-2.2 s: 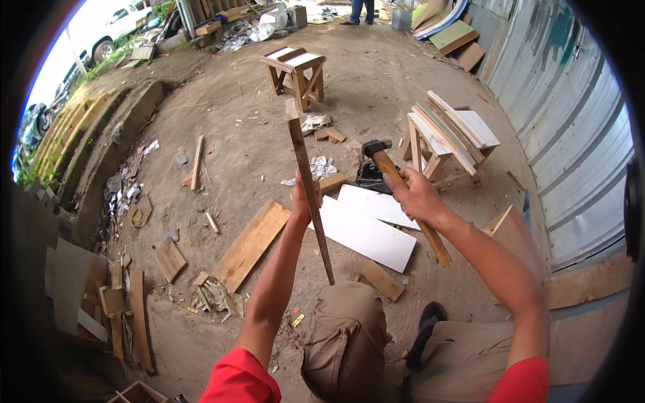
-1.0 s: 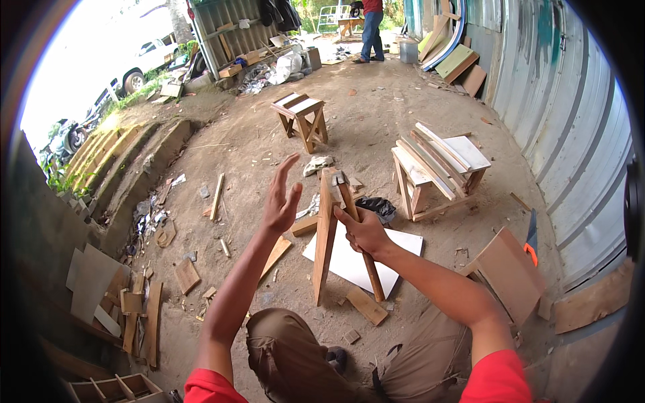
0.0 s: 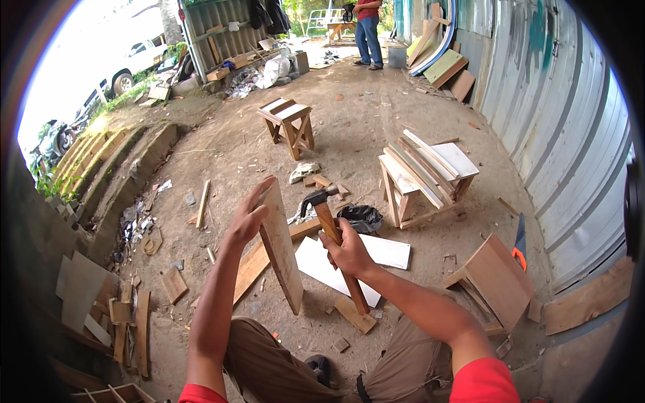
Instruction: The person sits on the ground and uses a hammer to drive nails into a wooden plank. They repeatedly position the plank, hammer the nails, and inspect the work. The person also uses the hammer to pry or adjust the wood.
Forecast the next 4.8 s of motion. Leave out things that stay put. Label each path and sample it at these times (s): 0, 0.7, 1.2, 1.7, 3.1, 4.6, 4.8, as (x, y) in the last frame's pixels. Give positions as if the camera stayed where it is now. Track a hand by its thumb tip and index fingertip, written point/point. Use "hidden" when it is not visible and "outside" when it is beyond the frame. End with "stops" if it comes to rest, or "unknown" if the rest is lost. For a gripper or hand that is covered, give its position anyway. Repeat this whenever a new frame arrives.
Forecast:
brown wooden plank: (281, 245) (280, 239) (281, 240) (276, 244) (332, 265) (300, 256) (294, 250)
claw hammer with wooden handle: (340, 247) (318, 243) (303, 253) (299, 255) (332, 277) (385, 263) (404, 279)
left hand: (266, 215)/(274, 179) (266, 198)/(264, 179) (267, 197)/(266, 178) (277, 197)/(276, 182) (329, 227)/(324, 213) (321, 209)/(312, 193) (303, 207)/(296, 187)
right hand: (321, 234)/(326, 234) (310, 231)/(318, 226) (295, 248)/(301, 238) (298, 259)/(306, 254) (338, 290)/(339, 272) (390, 270)/(396, 264) (408, 285)/(415, 278)

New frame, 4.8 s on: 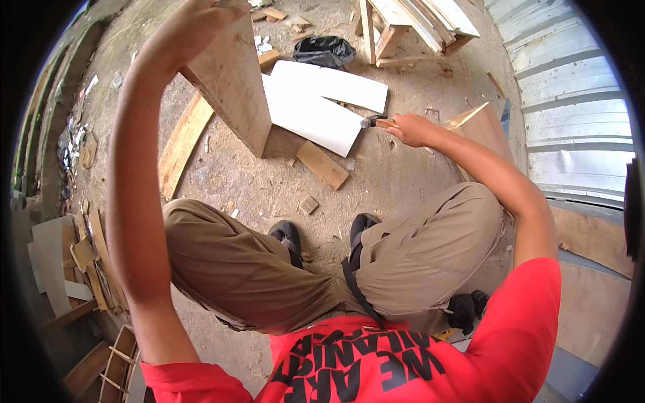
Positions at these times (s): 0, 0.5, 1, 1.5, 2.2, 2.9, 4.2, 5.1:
brown wooden plank: (232, 81) (231, 84) (229, 86) (233, 85) (224, 81) (213, 83) (205, 50) hidden
claw hammer with wooden handle: (389, 125) (386, 172) stops
left hand: (246, 8)/outside (257, 22)/outside (242, 18)/(238, 5) (261, 19)/outside (231, 26)/(232, 3) (213, 32)/(217, 8) (211, 44)/(188, 43) unknown
right hand: (388, 133)/(396, 126) (361, 203)/(356, 199) (358, 209)/(357, 205) (357, 182)/(357, 177) (372, 99)/(368, 95) (367, 101)/(365, 95) (227, 55)/(222, 31) unknown

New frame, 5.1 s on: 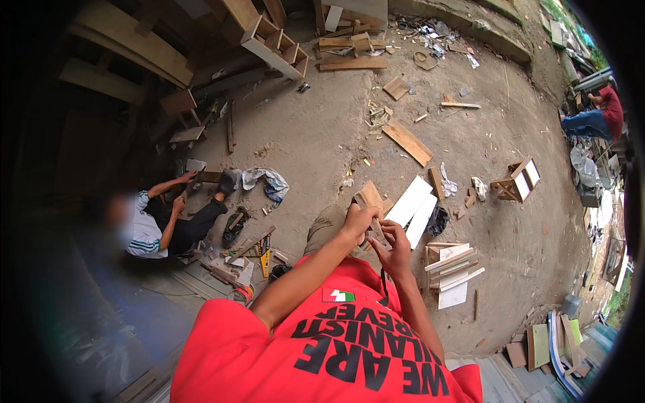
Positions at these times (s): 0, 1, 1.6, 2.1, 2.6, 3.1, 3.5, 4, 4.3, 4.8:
brown wooden plank: (370, 201) (320, 271) (330, 278) (348, 254) (363, 234) (356, 239) (357, 245) (356, 239) stops
claw hammer with wooden handle: (371, 241) (371, 241) (371, 241) (371, 241) (371, 241) (372, 242) (380, 229) (392, 250) (386, 260) (381, 258)
left hand: (377, 212)/(375, 214) (320, 281)/(321, 287) (327, 284)/(328, 283) (345, 266)/(343, 262) (361, 234)/(356, 219) (355, 233)/(351, 219) (356, 239)/(352, 222) (359, 228)/(345, 218) (354, 222)/(342, 218) (355, 227)/(346, 225)
right hand: (372, 239)/(381, 229) (332, 276)/(334, 272) (374, 296)/(371, 294) (406, 268)/(404, 271) (377, 238)/(382, 242) (374, 232)/(381, 235) (375, 219)/(377, 222) (389, 239)/(393, 235) (382, 251)/(385, 247) (379, 246)/(381, 245)

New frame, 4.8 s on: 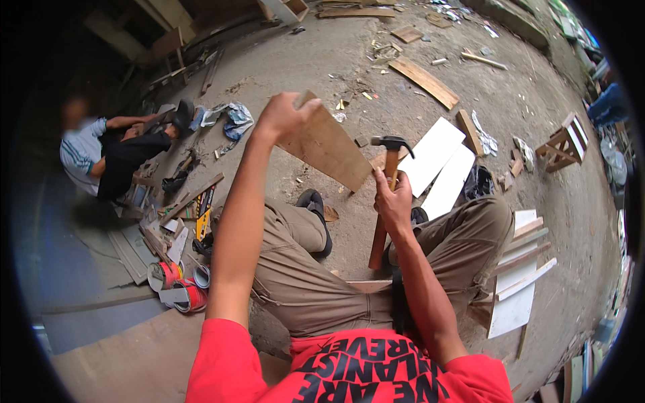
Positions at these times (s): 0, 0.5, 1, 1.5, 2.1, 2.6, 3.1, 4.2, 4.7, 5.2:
brown wooden plank: (324, 146) (362, 156) (372, 148) (384, 150) (357, 141) (377, 132) (382, 133) (378, 135) (339, 118) (367, 163)
claw hammer with wooden handle: (386, 199) (389, 152) (412, 152) (424, 161) (418, 169) (410, 175) (425, 169) (421, 154) (439, 175) (433, 179)
left hand: (324, 104)/(309, 112) (356, 86)/(353, 88) (334, 132)/(343, 130) (374, 146)/(370, 140) (337, 104)/(344, 114) (364, 105)/(360, 110) (368, 104)/(364, 110) (350, 133)/(344, 155) (331, 102)/(302, 123) (365, 149)/(345, 158)
right hand: (381, 169)/(386, 174) (390, 136)/(393, 122) (410, 128)/(416, 120) (425, 136)/(430, 130) (407, 144)/(410, 144) (403, 147)/(403, 149) (413, 143)/(416, 151) (412, 121)/(411, 127) (451, 140)/(441, 147) (449, 171)/(435, 176)

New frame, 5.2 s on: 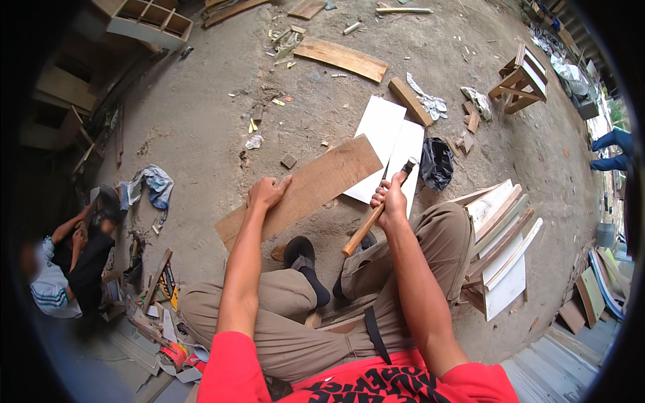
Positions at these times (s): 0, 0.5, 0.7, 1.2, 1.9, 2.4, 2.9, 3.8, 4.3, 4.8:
brown wooden plank: (300, 191) (296, 184) (297, 178) (301, 174) (305, 176) (315, 166) (310, 168) stops
claw hammer with wooden handle: (381, 207) (364, 190) (353, 178) (329, 178) (337, 158) (369, 168) (353, 170) (345, 149) (341, 131) (345, 130)
left hand: (291, 177)/(275, 193) (301, 178)/(279, 162) (321, 192)/(297, 168) (301, 192)/(274, 170) (314, 194)/(301, 157) (326, 166)/(309, 146) (313, 155)/(307, 147) stops
right hand: (398, 172)/(382, 181) (358, 161)/(358, 175) (346, 154)/(349, 165) (319, 161)/(325, 166) (334, 144)/(337, 144) (369, 150)/(370, 156) (350, 159)/(354, 161) (338, 149)/(345, 141) (334, 137)/(340, 132) (338, 137)/(343, 134)

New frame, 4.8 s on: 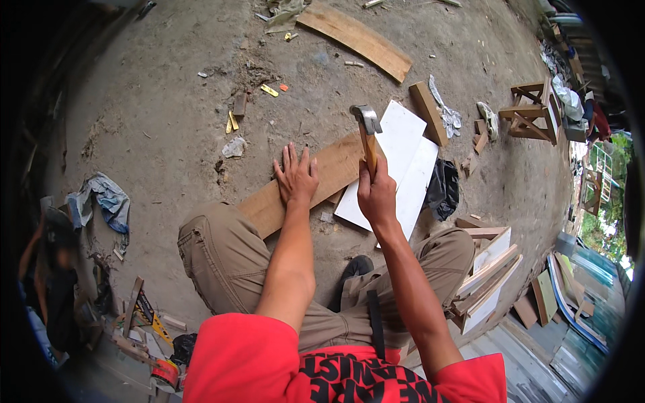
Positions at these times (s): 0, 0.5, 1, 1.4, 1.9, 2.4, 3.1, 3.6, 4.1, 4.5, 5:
brown wooden plank: (308, 185) (311, 181) (309, 183) (307, 179) (319, 152) (394, 114) (399, 128) (414, 155) (405, 179) (392, 179) (399, 203)
claw hammer with wooden handle: (372, 161) (376, 161) (371, 162) (368, 201) (397, 189) (454, 181) (414, 169) (417, 183) (382, 215) (392, 209) (382, 208)
left hand: (313, 162)/(304, 148) (315, 159)/(306, 143) (314, 161)/(306, 145) (318, 165)/(300, 142) (334, 172)/(316, 122) (380, 150)/(357, 70) (484, 181)/outside (438, 84)/(474, 12) (453, 120)/(487, 58) (478, 110)/(453, 56) (476, 161)/(461, 103)
right hand: (362, 170)/(368, 165) (367, 171)/(371, 168) (361, 168)/(366, 168) (364, 189)/(365, 200) (407, 175)/(390, 182) (438, 167)/(449, 153) (393, 169)/(401, 158) (421, 189)/(414, 171) (379, 204)/(388, 194) (388, 198)/(388, 184) (370, 215)/(380, 204)

